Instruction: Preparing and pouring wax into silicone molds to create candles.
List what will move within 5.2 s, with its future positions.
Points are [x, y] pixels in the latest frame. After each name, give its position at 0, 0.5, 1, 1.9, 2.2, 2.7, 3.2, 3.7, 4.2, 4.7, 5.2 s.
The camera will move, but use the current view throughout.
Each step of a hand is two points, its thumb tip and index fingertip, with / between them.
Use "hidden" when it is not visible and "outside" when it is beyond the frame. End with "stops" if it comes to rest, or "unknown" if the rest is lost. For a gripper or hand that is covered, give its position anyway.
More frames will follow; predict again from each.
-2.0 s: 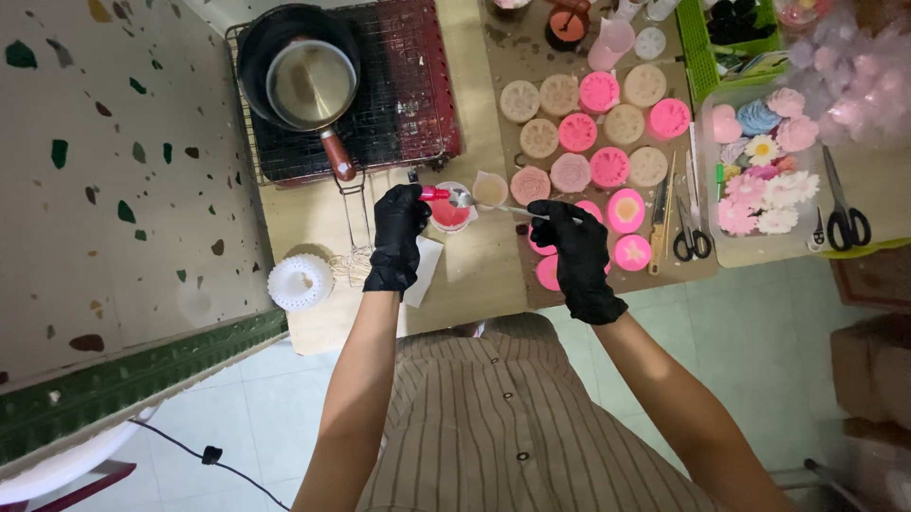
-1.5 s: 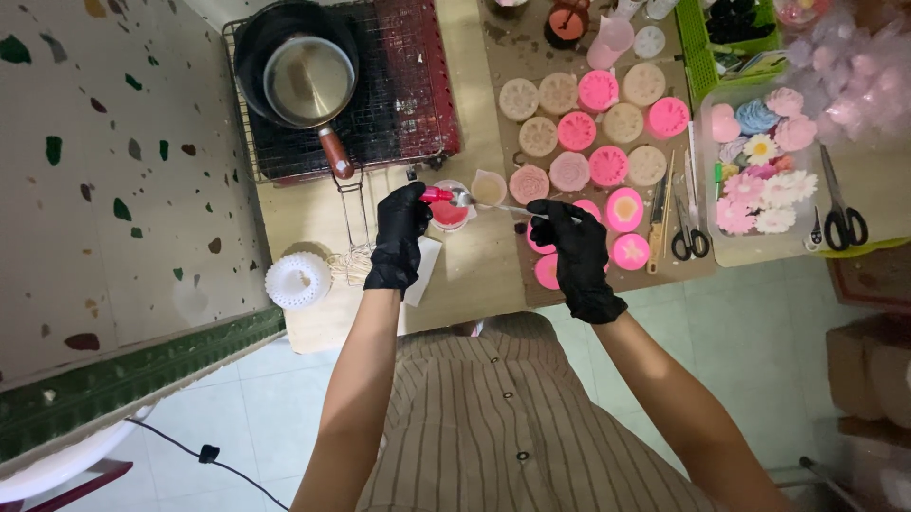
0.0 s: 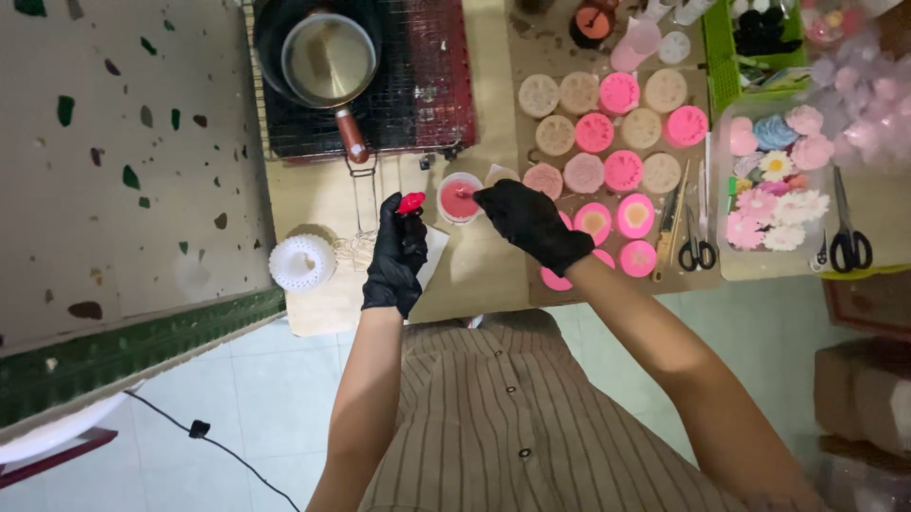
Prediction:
small red dye bottle: [410, 203] [404, 209] [405, 209] [401, 211] [400, 212] [401, 208] [399, 212] [391, 220] [388, 239] [396, 233] [400, 204]
small metal spoon: [474, 195] hidden hidden hidden hidden hidden [469, 201] [507, 189] [501, 202] [489, 220] [477, 237]
left hand: [397, 194]/[416, 210] [391, 202]/[410, 218] [391, 201]/[410, 218] [388, 204]/[407, 221] [387, 206]/[407, 221] [386, 202]/[404, 217] [385, 206]/[405, 221] [379, 212]/[399, 227] [376, 232]/[395, 245] [383, 226]/[405, 238] [381, 200]/[397, 213]
right hand: [489, 206]/[481, 199] [467, 205]/[463, 198] [467, 212]/[464, 206] [465, 203]/[467, 199] [459, 205]/[460, 202] [463, 207]/[462, 202] [486, 207]/[495, 210] [562, 214]/[545, 193] [533, 217]/[520, 204] [473, 209]/[466, 200] [502, 282]/[484, 259]

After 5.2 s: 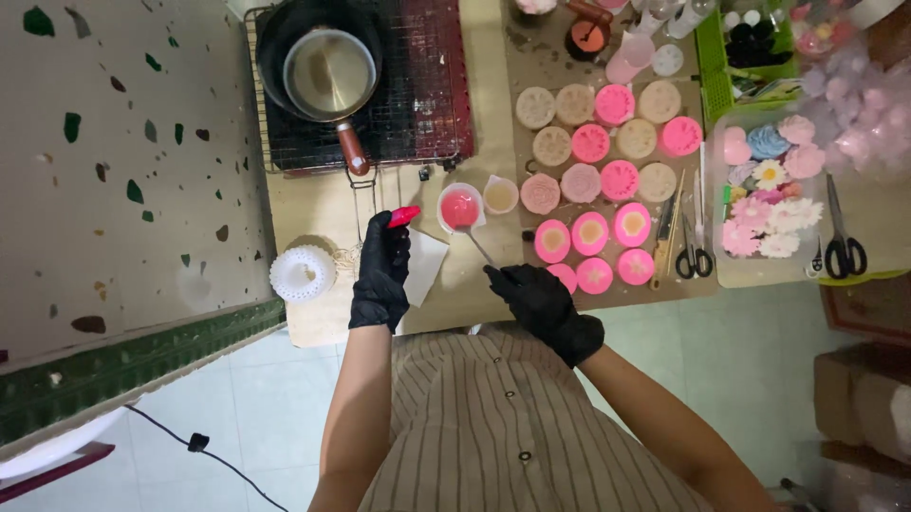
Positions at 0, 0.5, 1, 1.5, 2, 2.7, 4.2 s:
small red dye bottle: [404, 216] [427, 203] [448, 205] [450, 203] [431, 212] [438, 244] [730, 166]
small metal spoon: [481, 249] [497, 240] [511, 221] [515, 221] [485, 218] [478, 231] [478, 231]
small black bottle cap: [527, 236] [527, 236] hidden hidden hidden hidden [787, 160]
left hand: [386, 212]/[402, 225] [409, 197]/[419, 202] [433, 194]/[437, 204] [434, 193]/[437, 201] [417, 204]/[434, 217] [424, 233]/[445, 250] [717, 155]/[719, 167]
right hand: [506, 293]/[488, 270] [533, 274]/[517, 255] [551, 232]/[538, 219] [561, 234]/[549, 221] [502, 223]/[501, 220] [518, 240]/[518, 239] [773, 198]/[778, 157]

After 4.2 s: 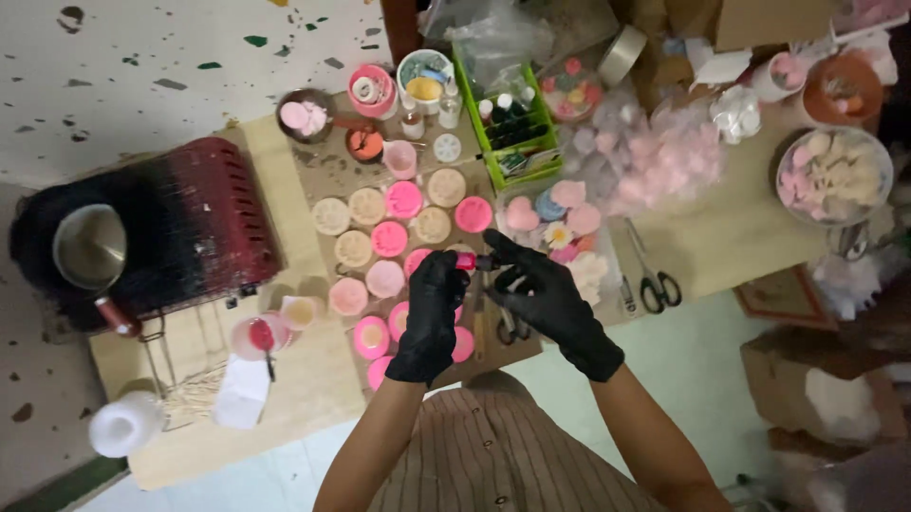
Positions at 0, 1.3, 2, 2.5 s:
small red dye bottle: [464, 262] [586, 184] [569, 114] [544, 163]
small black bottle cap: [484, 263] [614, 184] hidden hidden
left hand: [447, 255]/[456, 264] [556, 196]/[541, 152] [420, 238]/[447, 207] [367, 281]/[382, 251]
right hand: [495, 294]/[486, 256] [614, 197]/[619, 177] [592, 118]/[588, 108] [573, 165]/[566, 151]

